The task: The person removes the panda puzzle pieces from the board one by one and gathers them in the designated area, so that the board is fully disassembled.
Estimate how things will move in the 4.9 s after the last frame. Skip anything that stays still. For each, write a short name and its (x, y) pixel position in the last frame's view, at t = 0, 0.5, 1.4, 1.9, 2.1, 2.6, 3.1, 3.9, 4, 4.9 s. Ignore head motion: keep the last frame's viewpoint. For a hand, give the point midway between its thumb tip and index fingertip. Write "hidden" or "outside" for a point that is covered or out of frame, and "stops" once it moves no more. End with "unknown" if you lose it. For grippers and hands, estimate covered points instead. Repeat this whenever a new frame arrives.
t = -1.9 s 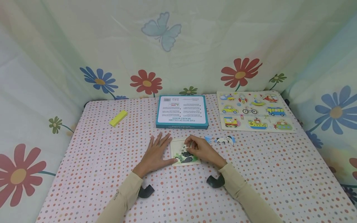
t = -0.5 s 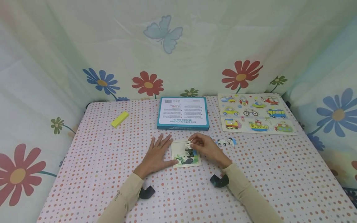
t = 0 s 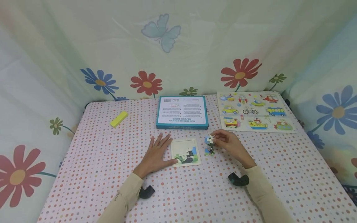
black and white panda torso puzzle piece: (210, 141) (220, 148) (222, 150) stops
right hand: (219, 138) (229, 145) (231, 147) (231, 146) (225, 144) (199, 147) stops

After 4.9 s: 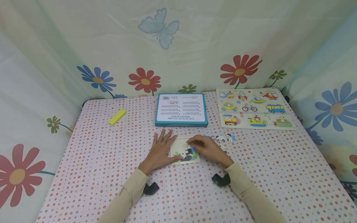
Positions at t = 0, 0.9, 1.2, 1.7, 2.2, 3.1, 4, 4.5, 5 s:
blue sky and panda arm puzzle piece: (191, 150) (191, 149) (191, 148) (203, 144) (228, 143) (233, 149) stops
right hand: (198, 144) (198, 146) (198, 145) (211, 140) (234, 138) (240, 145) (205, 140) (187, 150) (187, 151)

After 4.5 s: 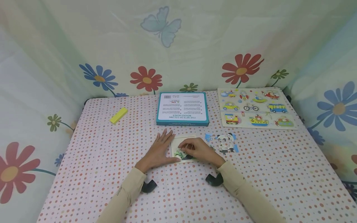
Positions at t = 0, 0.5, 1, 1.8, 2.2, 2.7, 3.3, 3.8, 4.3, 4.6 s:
green grass and panda foot corner puzzle piece: (178, 155) (178, 155) (178, 156) (178, 157) (178, 156) (178, 155) (180, 152) (194, 144) (210, 150) (213, 159)
right hand: (188, 149) (188, 150) (187, 152) (187, 153) (187, 153) (187, 151) (189, 147) (203, 141) (221, 147) (223, 155)

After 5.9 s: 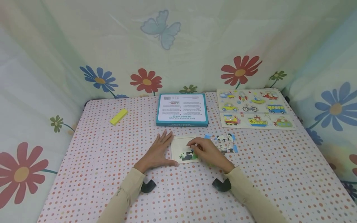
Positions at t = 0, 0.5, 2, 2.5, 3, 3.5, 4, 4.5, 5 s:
dark panda belly and grass puzzle piece: (187, 157) (186, 157) (185, 157) (185, 157) (186, 156) (190, 151) (207, 147) (220, 153) (225, 158)
right hand: (198, 147) (194, 150) (192, 155) (193, 153) (194, 150) (199, 145) (217, 143) (232, 150) (237, 155)

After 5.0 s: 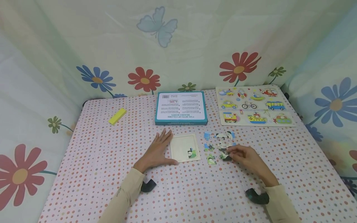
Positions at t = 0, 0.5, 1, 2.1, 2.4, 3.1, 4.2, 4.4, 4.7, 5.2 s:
green bush and panda paw corner puzzle piece: (192, 154) (192, 154) (192, 154) (192, 154) (192, 154) (191, 154) (195, 150) (203, 148) (215, 147) (234, 152)
right hand: (236, 153) (235, 154) (235, 156) (202, 148) (199, 149) (199, 149) (203, 146) (210, 143) (223, 142) (241, 146)

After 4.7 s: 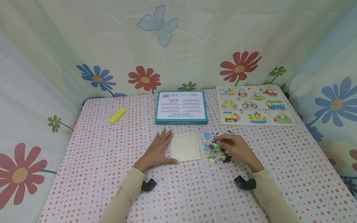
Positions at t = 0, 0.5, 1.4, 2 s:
green bush and panda paw corner puzzle piece: (215, 146) (235, 152) (237, 157) (237, 157)
right hand: (223, 142) (241, 146) (244, 151) (244, 150)

